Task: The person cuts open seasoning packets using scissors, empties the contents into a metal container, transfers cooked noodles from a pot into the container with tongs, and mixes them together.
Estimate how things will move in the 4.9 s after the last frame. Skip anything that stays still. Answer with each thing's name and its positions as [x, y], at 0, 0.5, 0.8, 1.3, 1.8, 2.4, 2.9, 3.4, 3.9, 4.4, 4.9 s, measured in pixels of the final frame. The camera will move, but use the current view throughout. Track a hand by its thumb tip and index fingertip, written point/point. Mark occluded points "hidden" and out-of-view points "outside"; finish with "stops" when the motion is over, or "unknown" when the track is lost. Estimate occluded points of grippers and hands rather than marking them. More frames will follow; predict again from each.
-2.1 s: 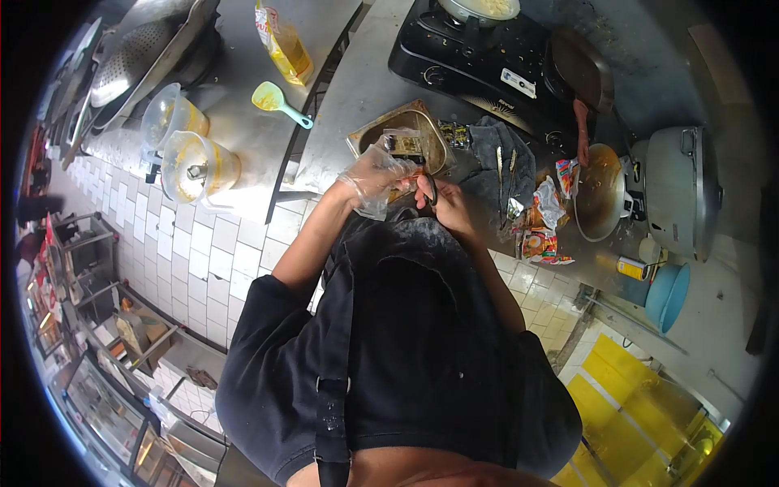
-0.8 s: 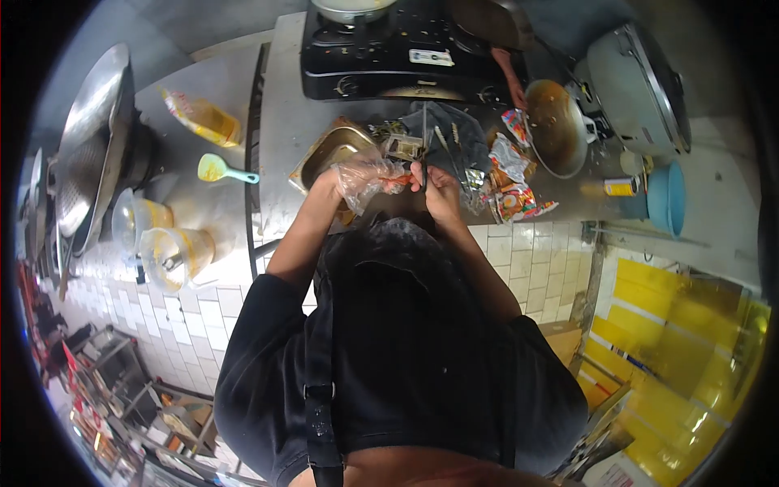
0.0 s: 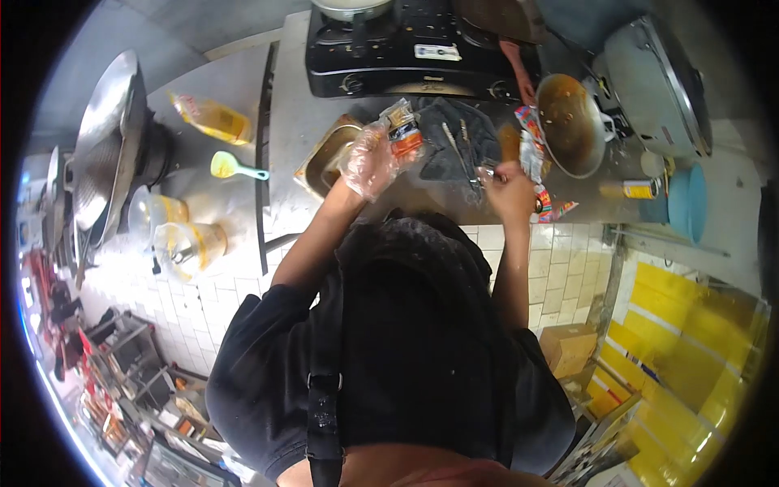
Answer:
clear sauce and oil sachets: [402, 131] [344, 170] [345, 173] [349, 173] [355, 164] [350, 171] [360, 170] [370, 163] [414, 149] [486, 176] [486, 176]
square metal container: [337, 159] [337, 159] [337, 159] [337, 159] [337, 159] [337, 159] [337, 159] [337, 159] [355, 161] [356, 165] [347, 174]
left hand: [384, 128]/[407, 119] [322, 186]/[334, 179] [338, 192]/[346, 193] [347, 175]/[362, 174] [353, 176]/[365, 173] [354, 173]/[373, 164] [358, 171]/[368, 167] [349, 168]/[362, 166] [351, 167]/[357, 148] [333, 167]/[339, 158] [311, 177]/[316, 171]
right hand: [483, 176]/[501, 168] [358, 176]/[358, 179] [359, 174]/[361, 175] [361, 181]/[357, 173] [362, 175]/[367, 170] [360, 174]/[368, 174] [357, 175]/[359, 172] [354, 173]/[359, 176] [421, 172]/[417, 171] [546, 183]/[561, 199] [402, 142]/[399, 129]

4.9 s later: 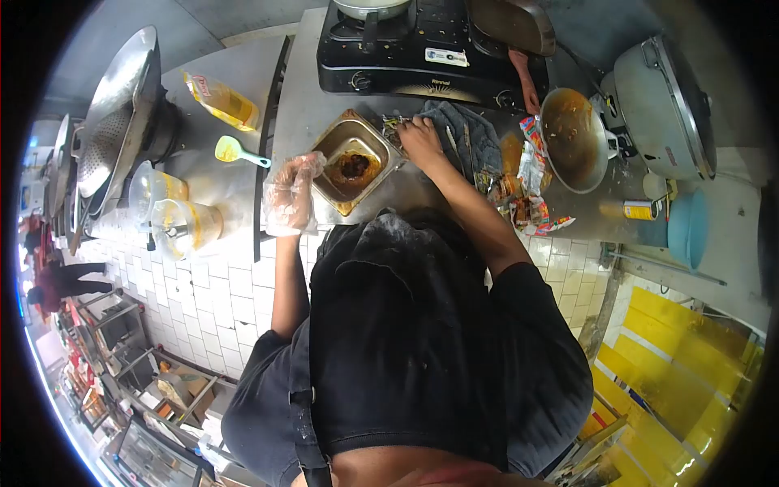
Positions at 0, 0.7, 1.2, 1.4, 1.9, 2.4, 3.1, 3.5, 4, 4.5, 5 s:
silver-yellow seasoning packet: [393, 127] [400, 139] [392, 143] [407, 152] [409, 151] [381, 143] [391, 155] [394, 150] [400, 174] [397, 162] [455, 191]
silver-yellow seasoning packet: hidden hidden hidden hidden hidden [449, 164] [442, 191] [448, 136] hidden hidden hidden
left hand: [309, 164]/[315, 159] [319, 167]/[327, 162] [311, 163]/[317, 152] [312, 162]/[320, 153] [378, 163]/[387, 155] [362, 147]/[369, 145] [371, 153]/[374, 153] [375, 148]/[380, 149] [396, 170]/[400, 168] [398, 160]/[395, 154] [384, 149]/[386, 136]
right hand: [405, 143]/[403, 130] [405, 146]/[411, 136] [388, 168]/[387, 139] [403, 162]/[406, 142] [385, 173]/[406, 138] [445, 145]/[453, 147] [462, 174]/[463, 173] [464, 135]/[465, 135] [409, 172]/[408, 159] [411, 152]/[416, 153] [457, 188]/[460, 200]

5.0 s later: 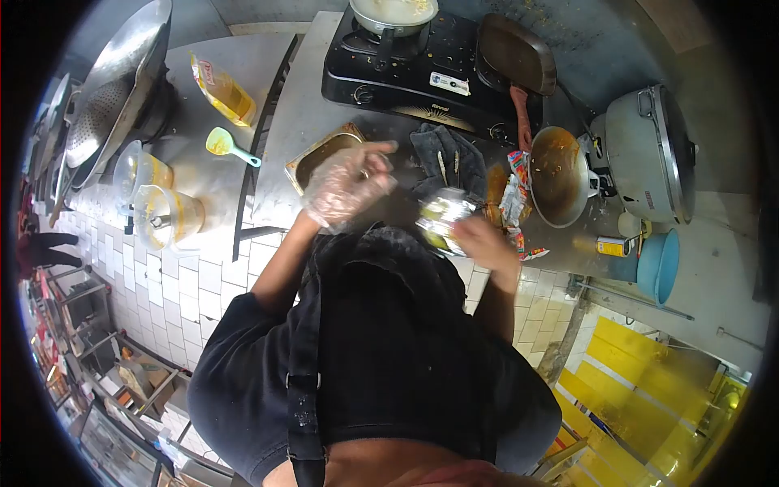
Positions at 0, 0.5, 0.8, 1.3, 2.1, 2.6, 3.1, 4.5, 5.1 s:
silver-yellow seasoning packet: [446, 219] [425, 217] [387, 203] [389, 173] [384, 147] [375, 153] [247, 151] [274, 165] [299, 163]
silver-yellow seasoning packet: hidden hidden hidden hidden hidden hidden [320, 180] [339, 148] [326, 157]
left hand: [387, 172]/[389, 158] [361, 168]/[373, 147] [362, 183]/[401, 176] [389, 186]/[394, 180] [386, 173]/[392, 167] [360, 159]/[363, 141] [230, 159]/[241, 138] [262, 173]/[266, 162] [288, 168]/[293, 164]
right hand: [448, 217]/[449, 227] [442, 220]/[436, 215] [395, 192]/[395, 199] [442, 204]/[446, 208] [496, 231]/[516, 218] [499, 225]/[510, 224] [329, 195]/[336, 181] [351, 144]/[353, 143] [343, 150]/[347, 148]

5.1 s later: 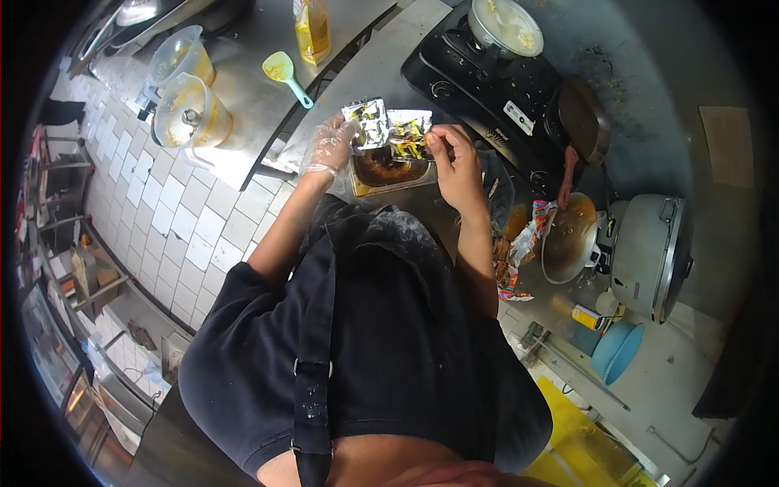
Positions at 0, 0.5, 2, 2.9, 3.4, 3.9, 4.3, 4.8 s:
silver-yellow seasoning packet: [366, 124] [390, 136] [423, 138] [433, 149] [430, 141] [412, 134] [399, 131] [407, 126]
silver-yellow seasoning packet: [409, 134] [424, 126] hidden hidden hidden hidden hidden hidden
left hand: [355, 124]/[358, 123] [377, 124]/[383, 128] [416, 132]/[419, 131] [431, 161]/[430, 147] [435, 159]/[432, 138] [417, 145]/[416, 127] [405, 144]/[399, 125] [416, 142]/[411, 120]
right hand: [431, 136]/[432, 135] [440, 133]/[438, 132] [487, 198]/[507, 185] [500, 271]/[518, 277] [507, 261]/[517, 261] [488, 223]/[501, 222] [495, 220]/[508, 220] [515, 267]/[528, 269]

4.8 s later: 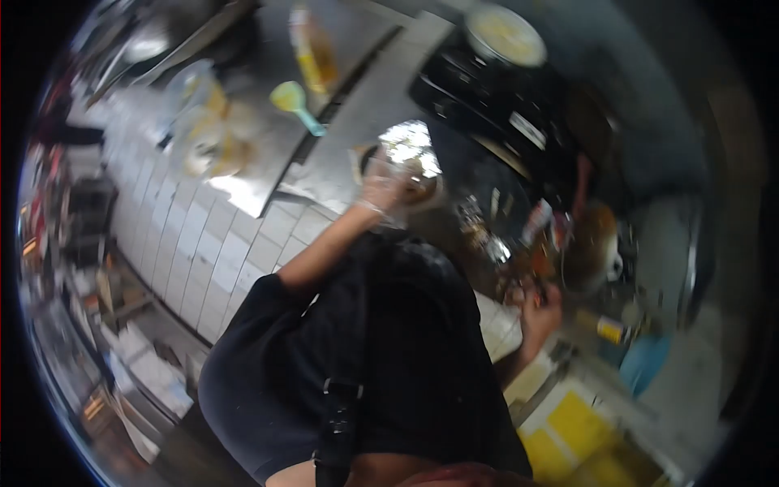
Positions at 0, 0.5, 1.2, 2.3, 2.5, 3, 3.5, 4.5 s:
black-handled scissors: hidden [448, 233] [447, 231] [465, 231] [468, 228] [471, 229] [505, 248] [511, 274]
silver-yellow seasoning packet: [409, 149] [436, 160] [437, 169] [458, 168] [460, 177] [469, 190] [509, 228] [418, 164]
left hand: [418, 165]/[413, 143] [437, 179]/[434, 149] [434, 185]/[438, 169] [454, 195]/[456, 157] [450, 202]/[454, 166] [453, 214]/[464, 177] [494, 244]/[503, 233] [410, 163]/[411, 151]
right hand: [530, 284]/[544, 285] [445, 248]/[448, 244] [436, 248]/[459, 237] [450, 251]/[460, 251] [455, 245]/[460, 246] [462, 239]/[462, 243] [495, 249]/[489, 247] [468, 200]/[474, 182]

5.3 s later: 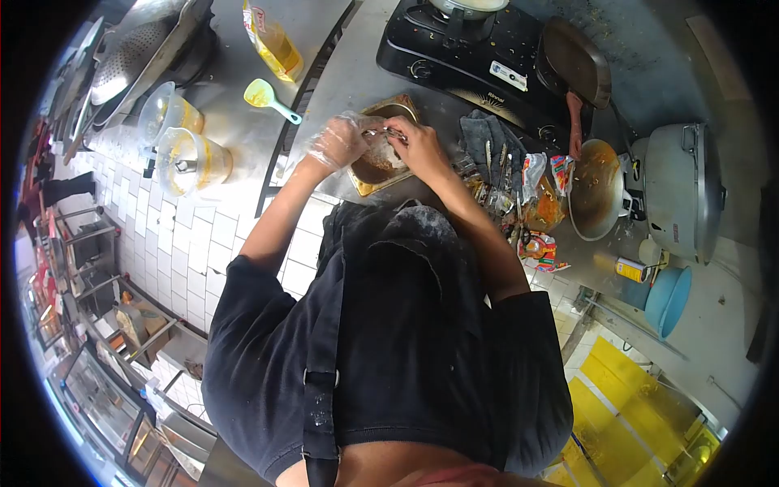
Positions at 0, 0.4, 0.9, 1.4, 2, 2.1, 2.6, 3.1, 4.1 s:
silver-yellow seasoning packet: [379, 133] [382, 141] [379, 137] [382, 141] [403, 143] [404, 139] [475, 146] [562, 227] [557, 223]
left hand: [377, 139]/[379, 123] [375, 144]/[373, 131] [366, 140]/[365, 134] [382, 141]/[376, 124] [392, 146]/[392, 139] [395, 144]/[396, 133] [420, 116]/[414, 111] [430, 73]/[413, 87] [326, 139]/[326, 139]
right hand: [392, 137]/[389, 125] [388, 138]/[381, 123] [392, 141]/[391, 140] [392, 142]/[391, 136] [412, 147]/[407, 143] [408, 146]/[402, 140] [476, 163]/[472, 164] [540, 233]/[555, 233] [493, 209]/[506, 204]

